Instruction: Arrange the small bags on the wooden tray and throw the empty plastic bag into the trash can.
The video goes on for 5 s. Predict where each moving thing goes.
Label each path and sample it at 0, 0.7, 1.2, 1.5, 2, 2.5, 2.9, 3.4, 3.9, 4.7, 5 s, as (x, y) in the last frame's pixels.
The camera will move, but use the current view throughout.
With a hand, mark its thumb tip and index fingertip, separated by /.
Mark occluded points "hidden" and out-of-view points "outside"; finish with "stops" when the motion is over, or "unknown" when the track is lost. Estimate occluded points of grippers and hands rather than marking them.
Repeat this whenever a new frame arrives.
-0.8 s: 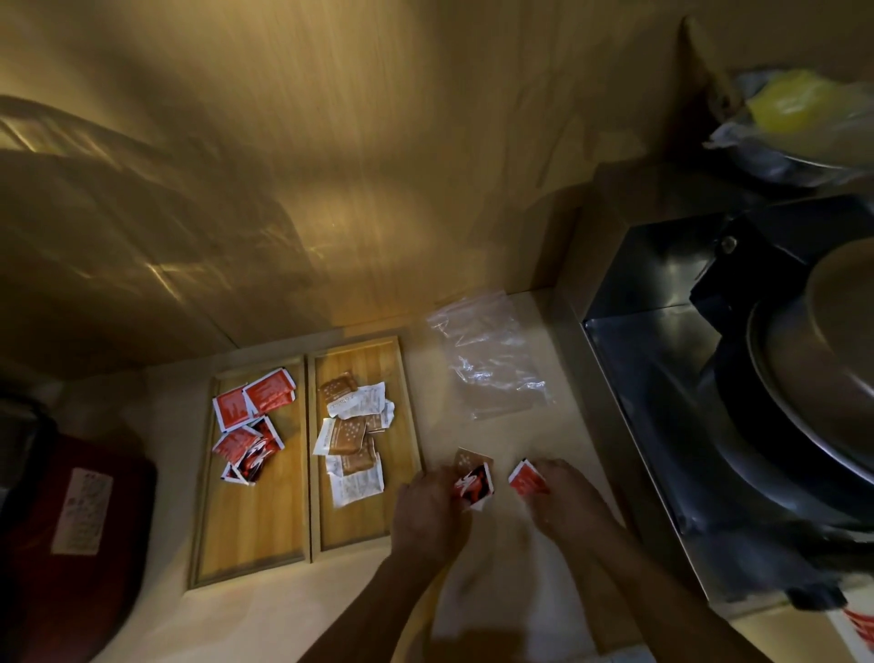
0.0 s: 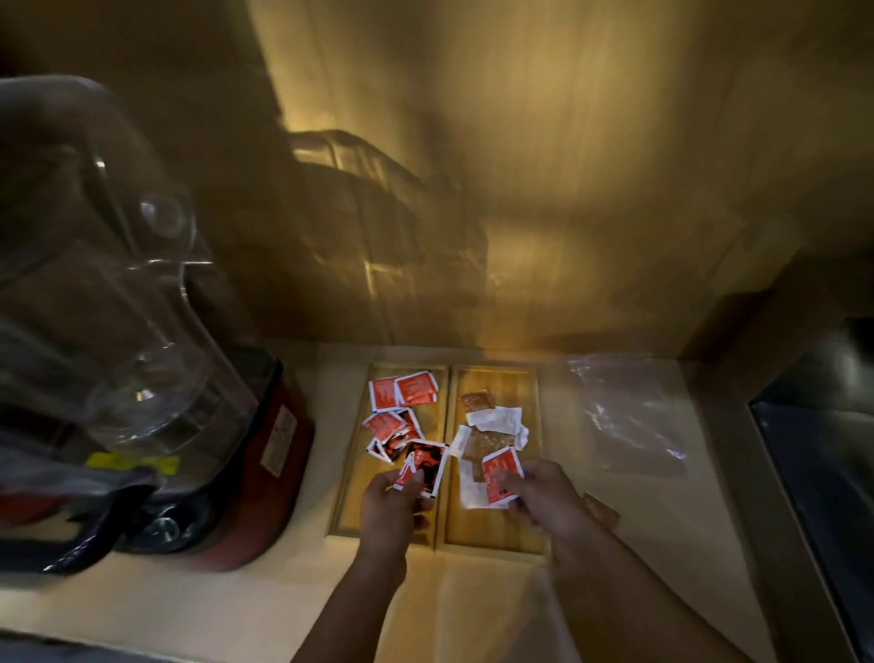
red and black sachet: (422, 466) (379, 484) stops
red sachet with white edges: (501, 476) (412, 483) stops
brown and white sachet: (599, 514) (599, 514) (591, 518) (587, 521) (579, 498) (515, 441) (496, 449) stops
clear plastic zip bag: (628, 413) (628, 413) (628, 413) (628, 413) (628, 413) (628, 413) (628, 413) (628, 413) (623, 399) (633, 437) (627, 452)
left hand: (422, 471)/(418, 472) (373, 486)/(364, 474) (497, 537)/(483, 498) (496, 523)/(479, 497) (501, 513)/(485, 472) (500, 491)/(481, 440) (488, 486)/(475, 470) (547, 440)/(538, 423) (615, 423)/(587, 395) (610, 414)/(609, 407) (594, 380)/(604, 397)
right hand: (504, 476)/(500, 489) (419, 482)/(423, 497) (544, 498)/(545, 508) (584, 534)/(606, 518) (577, 495)/(582, 504) (521, 441)/(525, 446) (504, 451)/(502, 456) (562, 422)/(561, 434) (667, 424)/(676, 421) (663, 417)/(655, 411) (655, 416)/(648, 417)

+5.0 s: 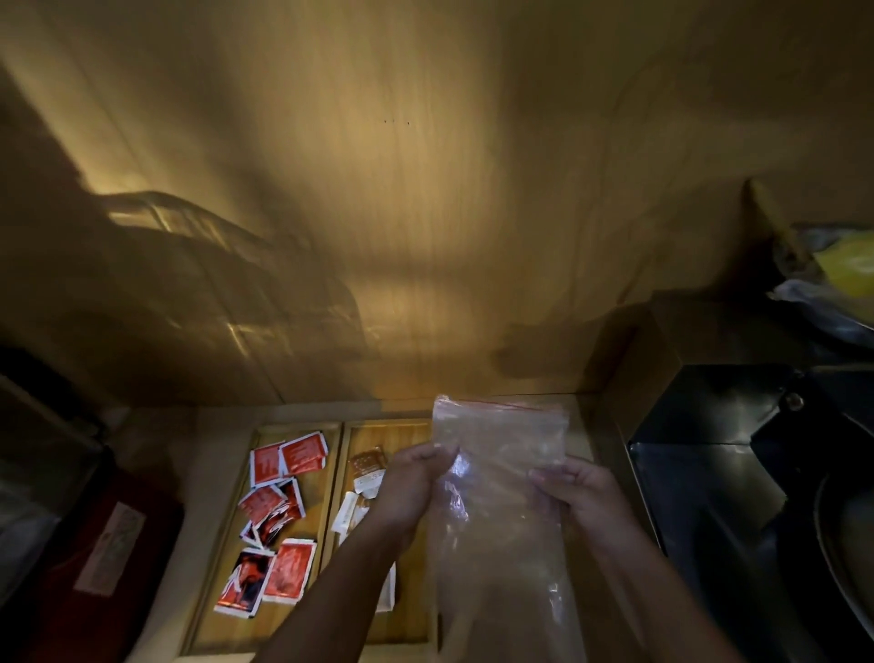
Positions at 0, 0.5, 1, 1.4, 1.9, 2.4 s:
clear plastic zip bag: (501, 519) (443, 550) outside outside outside outside
left hand: (461, 444)/(475, 460) (401, 525)/(408, 529) outside outside outside outside
right hand: (528, 475)/(524, 475) (469, 528)/(475, 487) outside/(313, 658) outside outside outside

